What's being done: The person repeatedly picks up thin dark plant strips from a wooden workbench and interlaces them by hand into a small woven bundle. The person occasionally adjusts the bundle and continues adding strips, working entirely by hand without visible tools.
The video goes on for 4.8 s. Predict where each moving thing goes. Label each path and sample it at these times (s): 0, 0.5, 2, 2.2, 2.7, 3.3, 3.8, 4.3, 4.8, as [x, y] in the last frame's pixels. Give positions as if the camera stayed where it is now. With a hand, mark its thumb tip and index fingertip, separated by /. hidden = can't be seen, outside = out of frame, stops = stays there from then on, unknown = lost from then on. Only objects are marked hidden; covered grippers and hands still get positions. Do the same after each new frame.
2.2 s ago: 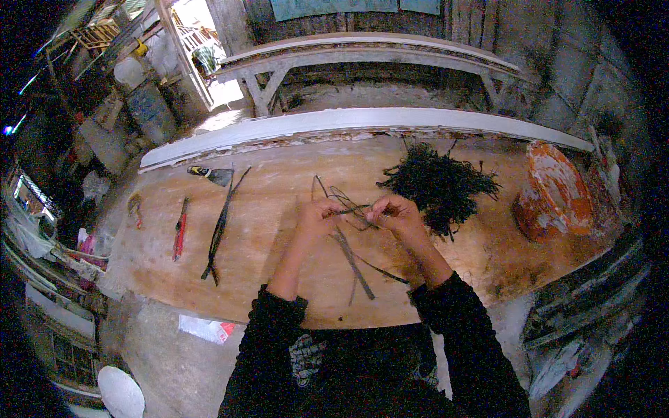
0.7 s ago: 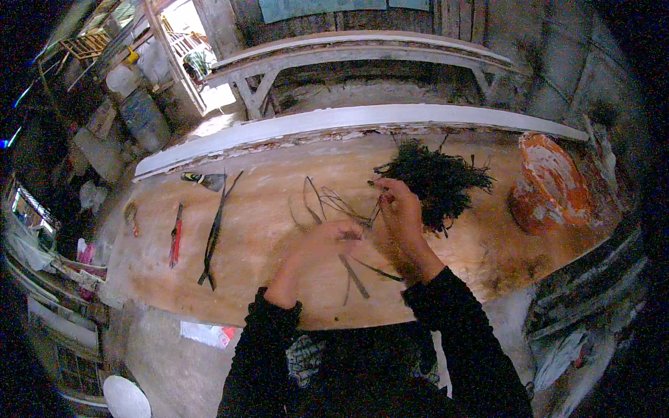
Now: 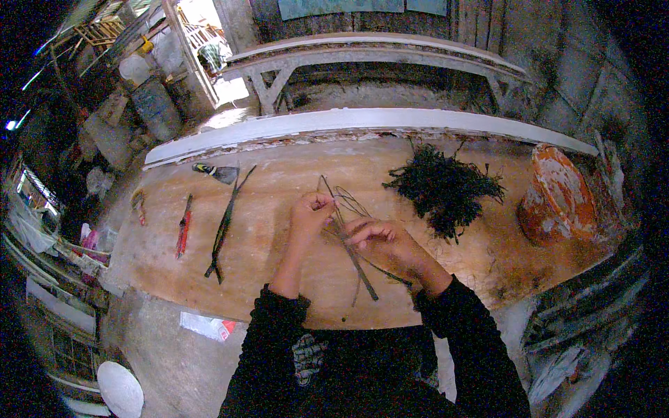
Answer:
thin dark twisted plant strip: [340, 227] [373, 213] [351, 216] [383, 218] [379, 211] [331, 221] [366, 184] [362, 195] [362, 195]
long curved dark plant strip: [364, 260] [364, 260] [364, 260] [364, 260] [364, 260] [364, 260] [355, 251] [358, 251] [343, 267]
left hand: [333, 204]/[332, 202] [363, 233]/[363, 230] [355, 210]/[353, 209] [376, 231]/[376, 236] [373, 228]/[375, 229] [318, 191]/[323, 195] [324, 195]/[327, 189] [333, 217]/[337, 214] [332, 200]/[337, 196]
right hand: [358, 247]/[356, 244] [384, 211]/[390, 212] [365, 229]/[369, 228] [391, 205]/[394, 207] [395, 199]/[395, 197] [346, 241]/[352, 242] [376, 210]/[378, 210] [372, 221]/[375, 213] [355, 230]/[348, 237]

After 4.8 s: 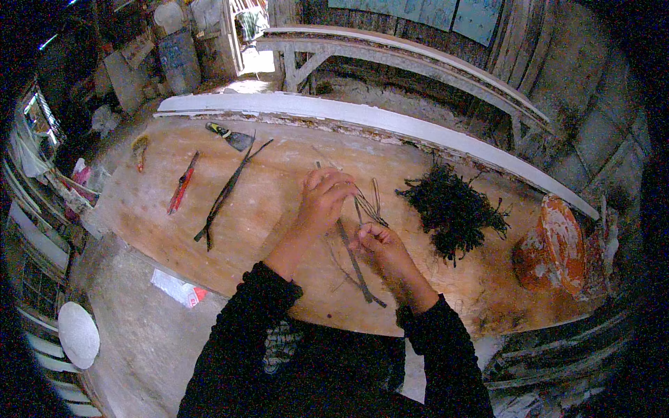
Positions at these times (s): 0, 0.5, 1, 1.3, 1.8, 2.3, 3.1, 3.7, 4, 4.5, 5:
thin dark twisted plant strip: hidden [358, 187] [373, 170] [385, 182] [389, 187] [393, 192] [370, 176] [352, 177] [353, 179] [357, 181] [388, 178]
left hand: [347, 193]/[353, 191] [316, 171]/[316, 165] [356, 195]/[354, 195] [367, 211]/[367, 215] [373, 219]/[373, 224] [374, 223]/[376, 226] [361, 208]/[365, 211] [373, 213]/[373, 215] [370, 212]/[369, 210] stops
right hand: [362, 229]/[353, 235] [405, 211]/[396, 212] [421, 203]/[418, 194] [380, 217]/[378, 221] [382, 217]/[383, 216] [382, 218]/[385, 216] [367, 234]/[364, 224] [383, 218]/[384, 216] [380, 220]/[379, 217] [373, 222]/[373, 224] [383, 219]/[381, 219]

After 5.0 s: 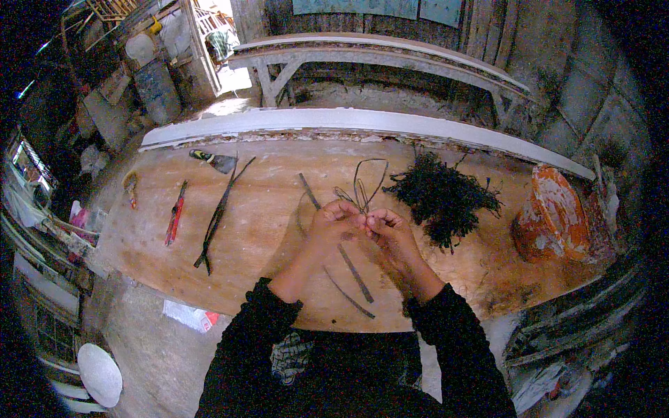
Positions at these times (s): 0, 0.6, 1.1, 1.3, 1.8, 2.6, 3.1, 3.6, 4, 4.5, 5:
thin dark twisted plant strip: [370, 178] [383, 189] [379, 214] [373, 219] [368, 218] [366, 215] [363, 219] stops

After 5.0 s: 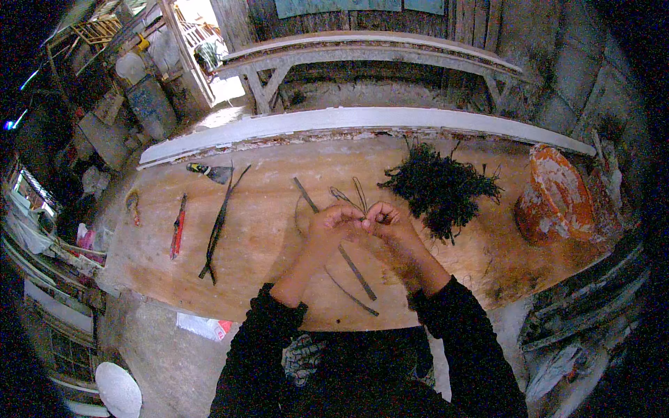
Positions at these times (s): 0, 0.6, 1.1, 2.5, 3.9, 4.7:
thin dark twisted plant strip: [364, 219] [356, 219] [355, 208] [347, 203] [342, 220] [354, 201]
left hand: [357, 225]/[360, 217] [356, 221]/[356, 219] [349, 209]/[348, 209] [326, 201]/[325, 197] [331, 205]/[331, 203] [327, 201]/[326, 203]
right hand: [364, 224]/[367, 222] [363, 224]/[365, 223] [364, 220]/[364, 210] [376, 212]/[369, 202] [355, 247]/[352, 241] [377, 210]/[381, 201]

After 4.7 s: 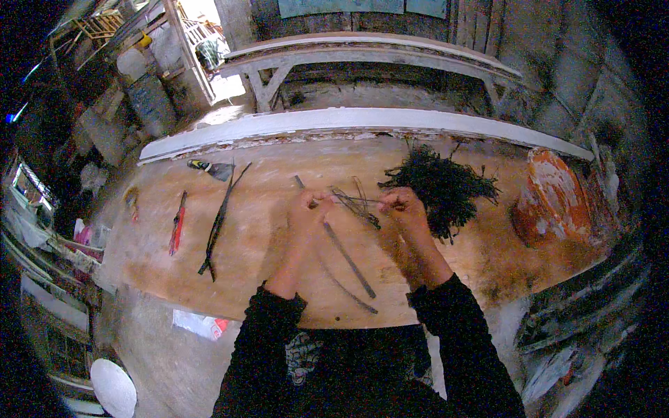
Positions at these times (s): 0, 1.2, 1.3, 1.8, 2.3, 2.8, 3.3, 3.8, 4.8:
thin dark twisted plant strip: [355, 200] [354, 202] [341, 212] [358, 211] [370, 209] [342, 216] [387, 219] [346, 208] [367, 207]
left hand: [329, 199]/[327, 201] [334, 205]/[332, 203] [327, 198]/[326, 198] [349, 211]/[348, 208] [350, 217]/[344, 214] [329, 201]/[324, 199] [377, 243]/[374, 238] [328, 196]/[324, 195] [346, 210]/[343, 209]
right hand: [379, 209]/[383, 200] [383, 210]/[382, 207] [362, 239]/[359, 235] [367, 223]/[371, 221] [391, 203]/[392, 196] [359, 241]/[358, 236] [397, 204]/[397, 199] [365, 233]/[365, 228] [388, 201]/[390, 197]

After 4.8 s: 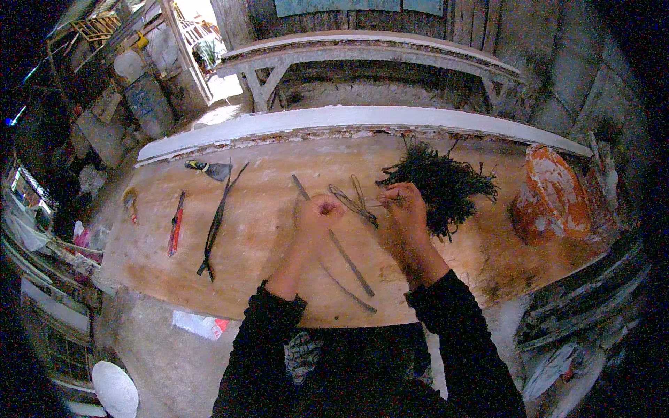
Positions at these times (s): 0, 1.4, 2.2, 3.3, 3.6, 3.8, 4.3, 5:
thin dark twisted plant strip: [364, 206] [377, 217] [342, 219] [354, 202] [332, 209] [328, 215] [335, 207] [369, 191]
left hand: [342, 209]/[339, 209] [370, 240]/[370, 242] [330, 203]/[330, 200] [331, 200]/[332, 200] [308, 191]/[311, 192] [312, 191]/[314, 194] [309, 189]/[306, 193] [312, 218]/[311, 218]
right hand: [384, 200]/[387, 196] [382, 196]/[385, 195] [351, 246]/[351, 241] [376, 204]/[380, 205] [355, 229]/[357, 230] [346, 241]/[348, 241] [356, 224]/[363, 225] [368, 209]/[372, 192]

